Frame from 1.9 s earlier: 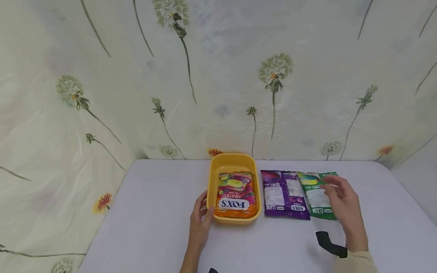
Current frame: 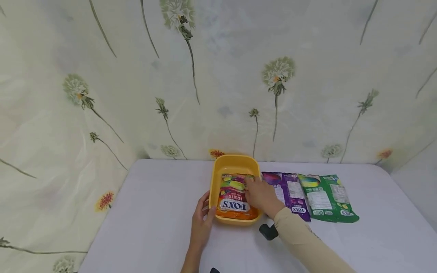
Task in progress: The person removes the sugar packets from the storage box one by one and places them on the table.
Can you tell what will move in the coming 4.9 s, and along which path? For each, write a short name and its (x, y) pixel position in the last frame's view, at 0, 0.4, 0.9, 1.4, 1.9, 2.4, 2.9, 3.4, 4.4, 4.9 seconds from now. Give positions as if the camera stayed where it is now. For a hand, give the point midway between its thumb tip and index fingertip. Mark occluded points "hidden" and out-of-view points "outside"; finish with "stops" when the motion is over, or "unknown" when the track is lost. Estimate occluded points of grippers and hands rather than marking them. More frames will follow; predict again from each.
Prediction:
orange and red Fox's Fruits candy packet: (236, 196) (237, 197) (236, 197) (236, 197) (235, 197) (235, 197) (234, 196) (234, 194) (239, 189) (247, 184)
right hand: (252, 185) (250, 188) (249, 189) (251, 187) (252, 187) (249, 188) (246, 183) (246, 180) (253, 173) (265, 168)

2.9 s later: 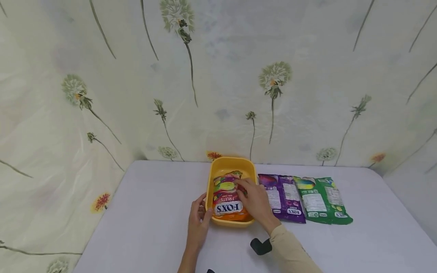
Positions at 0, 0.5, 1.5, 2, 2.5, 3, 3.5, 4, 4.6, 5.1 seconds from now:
orange and red Fox's Fruits candy packet: (231, 197) (231, 195) (236, 190) (244, 186) (251, 185) (255, 186) (270, 196) (281, 210) (288, 224) (288, 239)
left hand: (218, 198) (218, 198) (219, 198) (219, 198) (221, 203) (222, 206) (222, 206) (219, 199) stops
right hand: (243, 185) (243, 181) (250, 174) (261, 170) (268, 169) (274, 170) (290, 179) (302, 193) (309, 205) (306, 216)

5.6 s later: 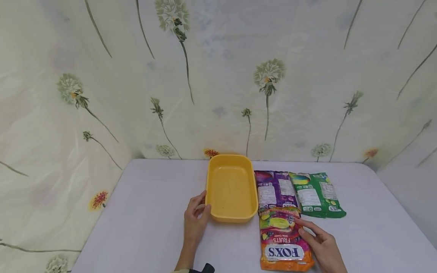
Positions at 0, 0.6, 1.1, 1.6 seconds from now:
right hand: (302, 218) (304, 224) (320, 221) (316, 220)

